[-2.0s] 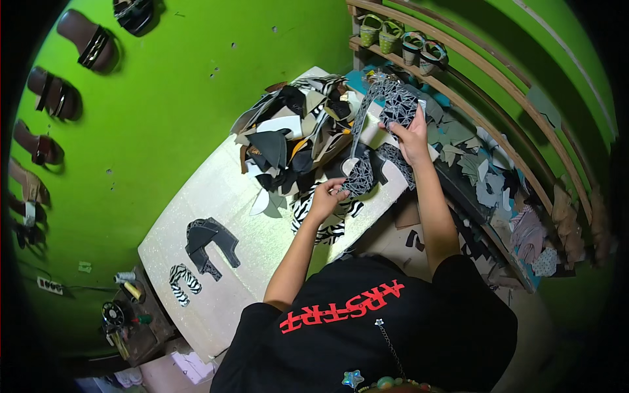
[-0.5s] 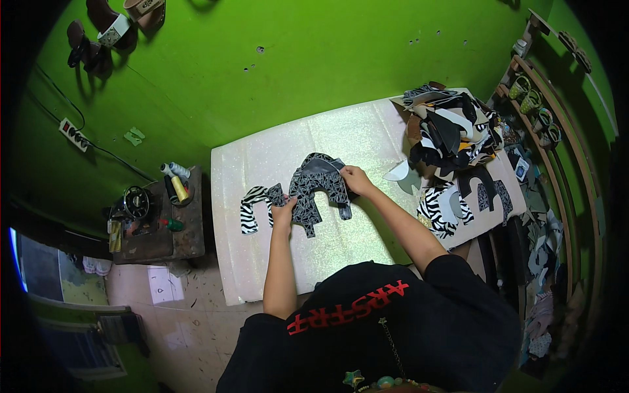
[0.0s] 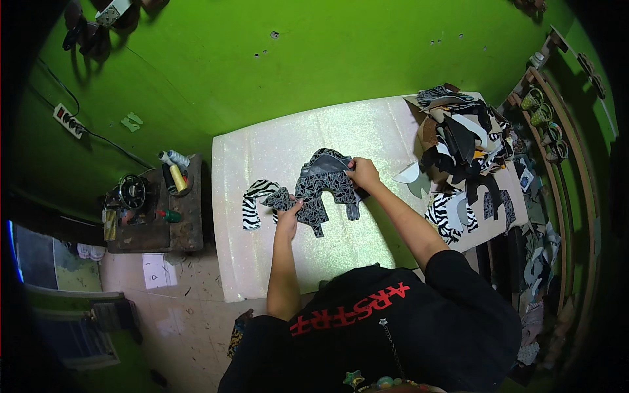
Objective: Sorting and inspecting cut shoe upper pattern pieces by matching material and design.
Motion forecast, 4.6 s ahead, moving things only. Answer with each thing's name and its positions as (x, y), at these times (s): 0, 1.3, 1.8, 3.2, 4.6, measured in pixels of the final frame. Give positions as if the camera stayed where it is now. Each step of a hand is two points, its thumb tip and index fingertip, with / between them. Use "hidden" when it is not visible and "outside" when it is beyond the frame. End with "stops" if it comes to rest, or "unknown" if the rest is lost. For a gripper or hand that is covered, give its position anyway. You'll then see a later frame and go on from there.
black-and-grey patterned U-shaped piece: (320, 184) (330, 195) (327, 197) (325, 183) (328, 181)
black-and-grey patterned toe piece: (280, 200) (282, 208) (279, 209) (283, 200) (324, 168)
left hand: (301, 203)/(293, 199) (304, 213)/(298, 205) (303, 216)/(297, 205) (307, 203)/(305, 193) (311, 177)/(309, 172)
right hand: (347, 173)/(351, 169) (354, 164)/(359, 161) (334, 181)/(308, 146) (343, 171)/(337, 171) (339, 176)/(338, 165)

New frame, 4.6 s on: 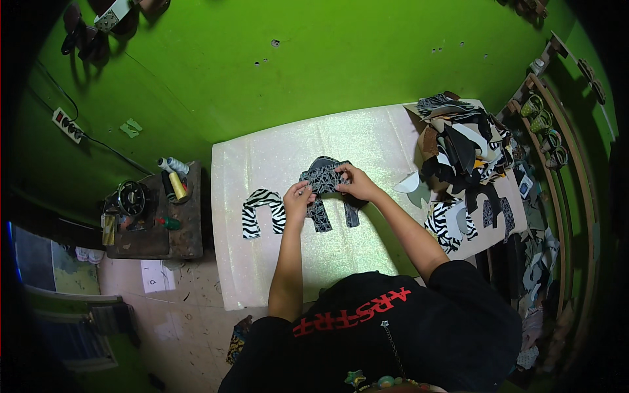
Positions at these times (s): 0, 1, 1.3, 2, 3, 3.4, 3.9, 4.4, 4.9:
black-and-grey patterned toe piece: (323, 179) (325, 169) stops
black U-shaped leather piece: (484, 193) (484, 193) (484, 193) (484, 193) (486, 192) (507, 192) (441, 178) (330, 181) (329, 172)
left hand: (310, 188)/(308, 183) (317, 189)/(313, 180) (330, 198)/(319, 177) (446, 218)/(447, 213) (468, 206)/(464, 190) (482, 210)/(478, 194) (414, 188)/(413, 177) (302, 208)/(294, 199) (302, 197)/(297, 190)
right hand: (338, 187)/(337, 176) (340, 174)/(346, 163) (355, 185)/(361, 172) (478, 212)/(479, 210) (486, 212)/(487, 208) (509, 223)/(513, 210) (463, 196)/(458, 196) (354, 187)/(358, 181) (354, 179)/(351, 169)

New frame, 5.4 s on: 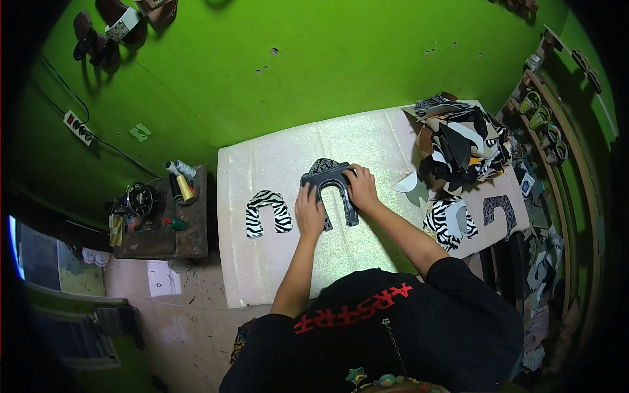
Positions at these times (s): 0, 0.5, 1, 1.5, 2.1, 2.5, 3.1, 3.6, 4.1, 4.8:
black U-shaped leather piece: (329, 176) (344, 192) stops
black leather toe piece: (455, 145) (455, 145) (455, 145) (446, 140) (412, 136) (354, 169) (323, 172) (323, 172) (324, 171) (331, 172)
left hand: (318, 203)/(312, 189) (326, 210)/(318, 188) (356, 193)/(343, 176) (421, 186)/(419, 169) (396, 171)/(383, 157) (331, 182)/(323, 178) (305, 188)/(301, 187) (306, 186)/(302, 186) (306, 186)/(303, 184) (334, 194)/(327, 186)
right hand: (352, 185)/(346, 172) (348, 192)/(341, 176) (421, 159)/(423, 149) (447, 158)/(463, 149) (422, 152)/(425, 142) (368, 175)/(369, 165) (342, 172)/(345, 169) (342, 172)/(347, 170) (344, 173)/(349, 171) (368, 186)/(367, 182)

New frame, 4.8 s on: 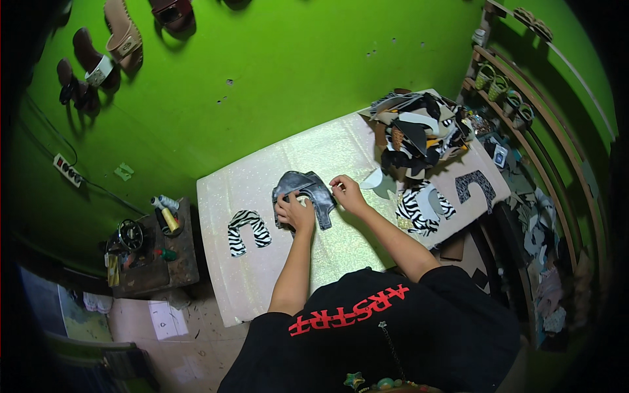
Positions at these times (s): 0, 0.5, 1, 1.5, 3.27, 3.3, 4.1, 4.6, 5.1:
black leather toe piece: (413, 134) (413, 134) (413, 134) (409, 133) (419, 136) (418, 137) (422, 166) (423, 183) (429, 175)
zebra-print U-shaped piece: hidden hidden hidden hidden (437, 127) (437, 127) (461, 175) (422, 201) (424, 198)
left hand: (306, 202)/(298, 196) (379, 188)/(371, 177) (421, 161)/(412, 140) (415, 152)/(404, 137) (401, 141)/(395, 131) (403, 144)/(397, 133) (421, 153)/(417, 148) (404, 210)/(403, 205) (408, 207)/(402, 203)
right hand: (335, 188)/(333, 185) (429, 178)/(428, 177) (428, 136)/(433, 131) (422, 136)/(429, 119) (445, 130)/(446, 129) (446, 129)/(447, 128) (465, 152)/(450, 170) (427, 186)/(430, 184) (436, 181)/(438, 176)

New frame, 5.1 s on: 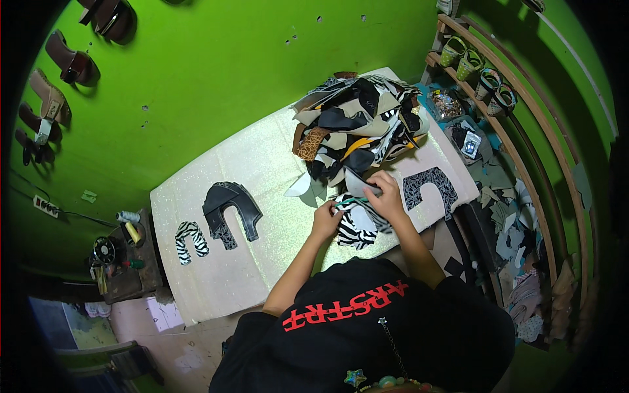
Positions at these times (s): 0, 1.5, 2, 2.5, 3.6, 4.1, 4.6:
black leather toe piece: (359, 183) (347, 133) stops
black U-shaped leather piece: hidden hidden hidden hidden hidden (322, 96) (343, 89)
left hand: (343, 213)/(338, 207) (326, 111)/(320, 99) (303, 87)/(300, 84) (297, 84)/(294, 82) (299, 100)/(300, 94) (307, 120)/(304, 108) (305, 114)/(303, 108)
right hand: (369, 188)/(372, 183) (340, 101)/(335, 90) (338, 91)/(332, 66) (344, 78)/(338, 71) (327, 83)/(324, 76) (345, 91)/(341, 88) (377, 79)/(367, 75)

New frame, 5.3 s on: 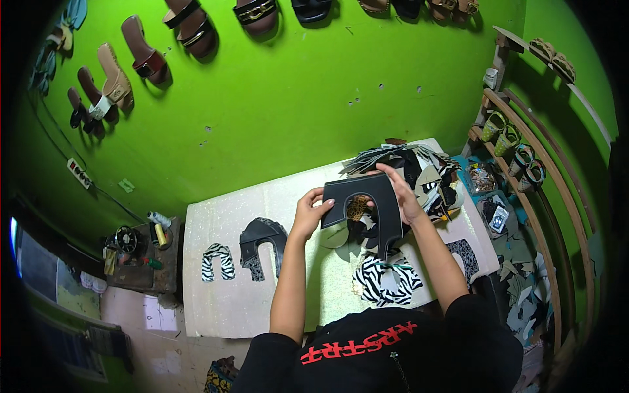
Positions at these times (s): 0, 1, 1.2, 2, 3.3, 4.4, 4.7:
black leather toe piece: (392, 199) (392, 199) (392, 199) (392, 199) (392, 199) (301, 232) (276, 241)
black U-shaped leather piece: (364, 189) (272, 231) stops
left hand: (333, 202)/(329, 191) (248, 256)/(242, 247) (249, 256)/(243, 247) (294, 261)/(294, 253) (328, 245)/(329, 241) (296, 242)/(298, 238) (266, 252)/(268, 243)
right hand: (399, 182)/(376, 173) (294, 247)/(296, 241) (293, 247)/(296, 239) (332, 265)/(329, 260) (384, 265)/(390, 254) (309, 248)/(304, 236) (292, 243)/(294, 229)

